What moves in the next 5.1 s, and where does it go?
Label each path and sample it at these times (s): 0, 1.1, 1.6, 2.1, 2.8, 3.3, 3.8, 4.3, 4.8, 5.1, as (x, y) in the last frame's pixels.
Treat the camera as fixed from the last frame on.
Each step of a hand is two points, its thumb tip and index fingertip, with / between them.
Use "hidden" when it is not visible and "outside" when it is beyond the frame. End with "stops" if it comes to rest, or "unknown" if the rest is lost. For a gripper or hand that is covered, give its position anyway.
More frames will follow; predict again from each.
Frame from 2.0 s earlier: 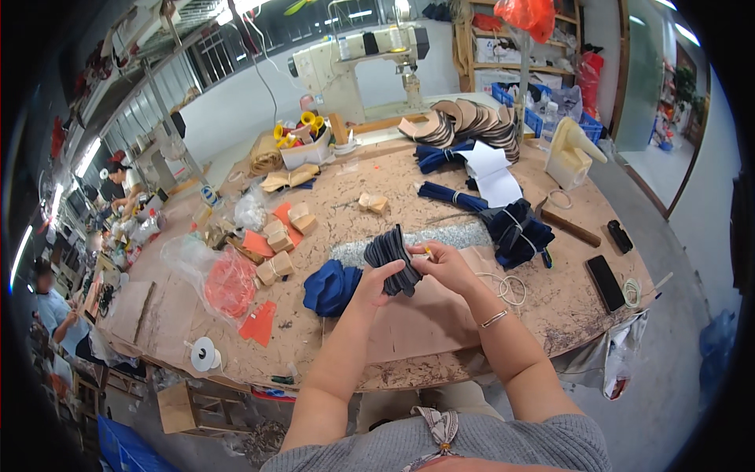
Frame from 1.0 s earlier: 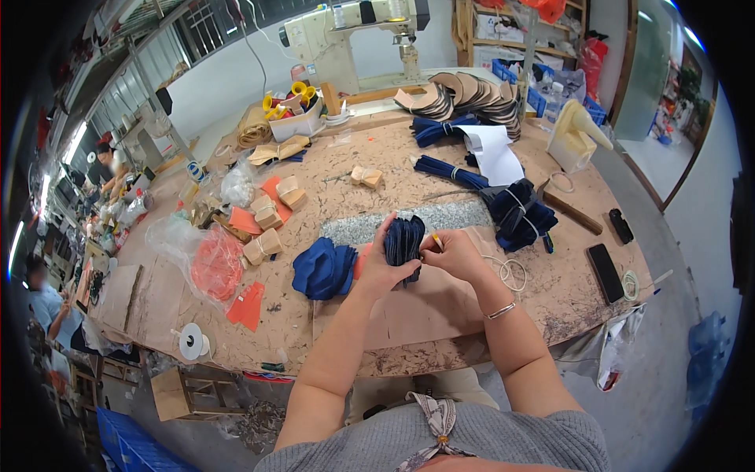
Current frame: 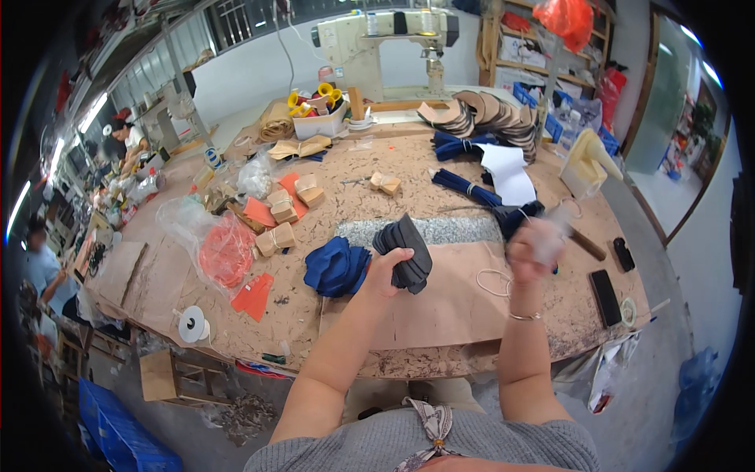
right hand: (548, 239)/(544, 238) (427, 262)/(431, 251) (424, 262)/(430, 244) (425, 269)/(426, 250) (425, 263)/(431, 246) (426, 264)/(430, 247) (431, 257)/(429, 246) (426, 261)/(427, 248) (419, 272)/(424, 251) (421, 269)/(425, 249)

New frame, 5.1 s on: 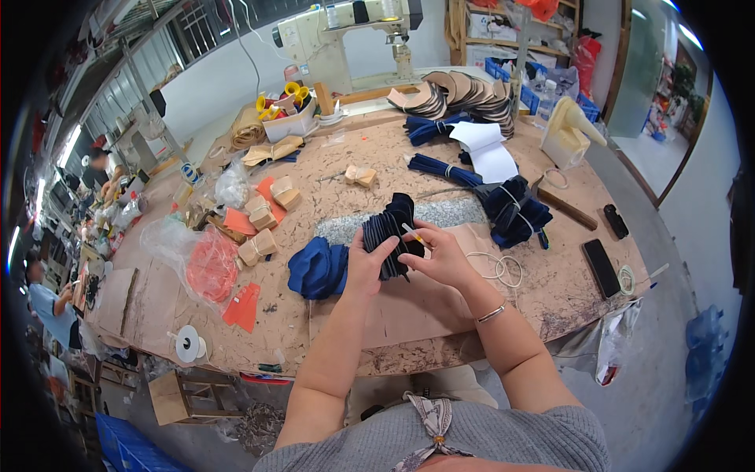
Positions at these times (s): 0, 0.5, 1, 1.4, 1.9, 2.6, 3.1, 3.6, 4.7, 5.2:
yellow and white marking pen: (415, 235) (419, 237) (413, 242) (414, 241) (412, 243) (407, 244) (403, 247) (406, 242) (406, 245) (412, 239)
left hand: (395, 239)/(385, 224) (393, 239)/(384, 224) (389, 235)/(384, 224) (388, 236)/(385, 224) (388, 234)/(385, 224) (390, 234)/(384, 225) (377, 227)/(380, 223) (377, 226)/(383, 225) (358, 226)/(393, 221) (386, 231)/(393, 222)

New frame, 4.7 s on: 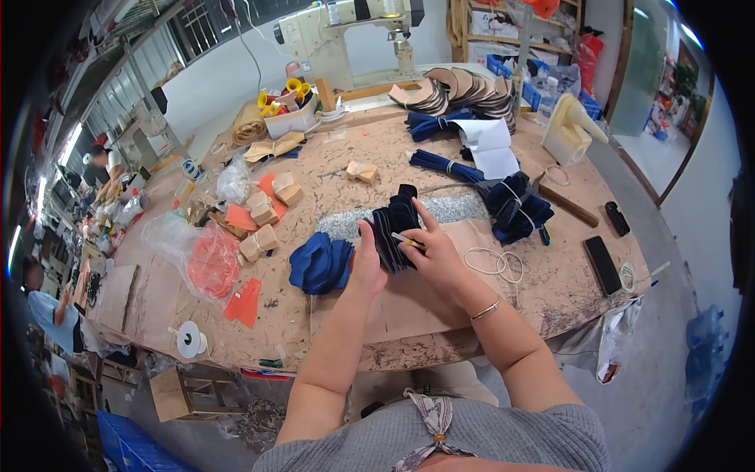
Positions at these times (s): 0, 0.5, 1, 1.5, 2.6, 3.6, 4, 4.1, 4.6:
stack of navy fabric pieces with grey backing: (395, 229) (400, 224) (404, 226) (419, 218) (390, 240) (396, 237) (399, 238) (401, 238) (394, 243)
yellow and white marking pen: (408, 241) (414, 234) (417, 227) (434, 218) (426, 238) (432, 226) stops
single navy fabric piece: hidden (379, 225) (376, 234) (272, 257) (251, 296) stops
left hand: (360, 221)/(395, 216) (388, 227)/(395, 217) (407, 237)/(401, 218) (288, 257)/(272, 237) (399, 243)/(387, 214) (412, 251)/(389, 209) (415, 251)/(393, 211) (414, 250)/(395, 210) (403, 248)/(397, 217)
right hand: (406, 250)/(403, 242) (408, 250)/(408, 231) (409, 244)/(414, 223) (416, 234)/(428, 211) (414, 271)/(406, 235) (407, 241)/(413, 225) (407, 241)/(415, 227) (408, 240)/(415, 228) (417, 231)/(422, 216)

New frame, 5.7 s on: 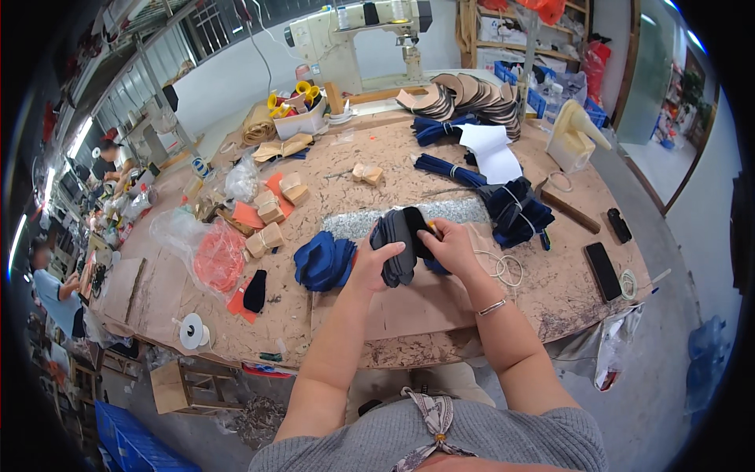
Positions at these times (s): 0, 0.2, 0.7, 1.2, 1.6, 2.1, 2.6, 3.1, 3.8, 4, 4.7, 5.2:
stack of navy fabric pieces with grey backing: (393, 247) (387, 244) (387, 242) (388, 245) (388, 245) (403, 243) (367, 263) (367, 263) (367, 263) (367, 263) (407, 252) (441, 209)
yellow and white marking pen: (433, 228) (446, 221) (429, 237) (457, 220) (457, 234) (478, 214) (423, 266) (331, 296) (248, 291) (336, 282) (443, 227) (463, 213)
single navy fabric piece: (255, 291) (255, 291) (255, 291) (255, 291) (255, 291) (255, 291) (255, 291) (250, 290) (214, 307) (240, 306) stops
single navy fabric piece: (416, 230) (426, 223) (422, 233) (428, 210) (420, 222) (438, 216) (388, 267) (317, 319) (233, 304) (253, 316) hidden hidden
small stack of navy fabric pieces: (436, 265) (436, 265) (436, 265) (436, 265) (436, 265) (436, 265) (436, 265) (436, 265) (436, 265) (436, 265) (439, 245) hidden
left hand: (402, 244)/(400, 224) (394, 240)/(392, 224) (394, 245)/(391, 217) (390, 245)/(394, 215) (394, 245)/(397, 220) (414, 252)/(396, 210) (300, 275)/(296, 265) (246, 297)/(239, 289) (215, 319)/(217, 319) (250, 321)/(248, 318) (411, 253)/(398, 237) (449, 204)/(446, 197)
right hand: (421, 234)/(427, 233) (428, 224)/(438, 230) (431, 233)/(432, 229) (434, 220)/(438, 218) (433, 222)/(438, 221) (451, 209)/(454, 207) (398, 260)/(401, 259) (316, 308)/(318, 302) (242, 301)/(247, 297) (325, 279)/(328, 275) (430, 238)/(442, 226) (457, 209)/(449, 207)

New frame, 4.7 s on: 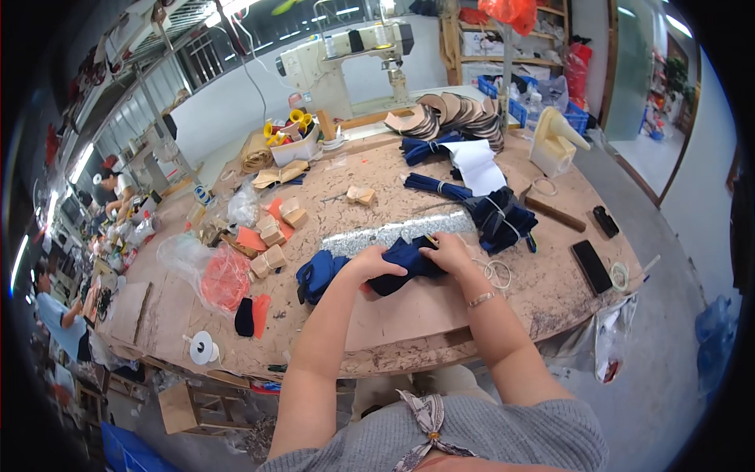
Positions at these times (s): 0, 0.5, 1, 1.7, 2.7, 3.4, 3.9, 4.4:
stack of navy fabric pieces with grey backing: (399, 264) (427, 222) (420, 234) (428, 235) stops
stack of blue fabric pieces: (319, 276) (319, 276) (319, 276) (319, 276) (331, 281) (348, 290) (368, 270) (361, 266)
yellow and white marking pen: (432, 240) (450, 225) (468, 210) hidden hidden hidden hidden (383, 247)
left hand: (403, 265)/(391, 252) (434, 217)/(432, 211) (433, 239)/(425, 205) (304, 289)/(299, 289) (343, 290)/(323, 273) (358, 287)/(341, 269) (308, 281)/(290, 269) (347, 289)/(339, 267)
right hand: (421, 251)/(431, 239) (443, 222)/(436, 220) (453, 213)/(457, 207) (382, 259)/(382, 260) (329, 275)/(343, 276) (355, 315)/(346, 274) (363, 273)/(376, 252) (364, 272)/(380, 254)

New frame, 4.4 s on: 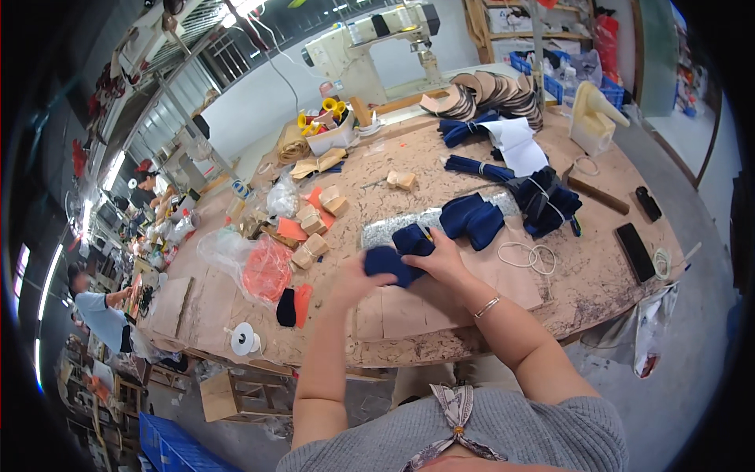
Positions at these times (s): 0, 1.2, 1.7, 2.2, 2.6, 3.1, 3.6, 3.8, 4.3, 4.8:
yellow and white marking pen: (426, 232) (444, 239) (449, 238) (452, 243) (445, 250) (443, 261) (440, 261) (442, 246) (450, 250) (441, 263)
left hand: (390, 276)/(382, 254) (378, 243)/(420, 229) (409, 256)/(422, 239) (365, 245)/(402, 227) (368, 242)/(407, 232) (376, 245)/(410, 238) stops
right hand: (407, 259)/(423, 240) (431, 250)/(433, 228) (438, 242)/(437, 238) (429, 250)/(426, 244) (422, 266)/(421, 253) (423, 265)/(423, 254) (433, 255)/(432, 241) (431, 254)/(429, 246) (431, 252)/(433, 246) (417, 276)/(420, 259)

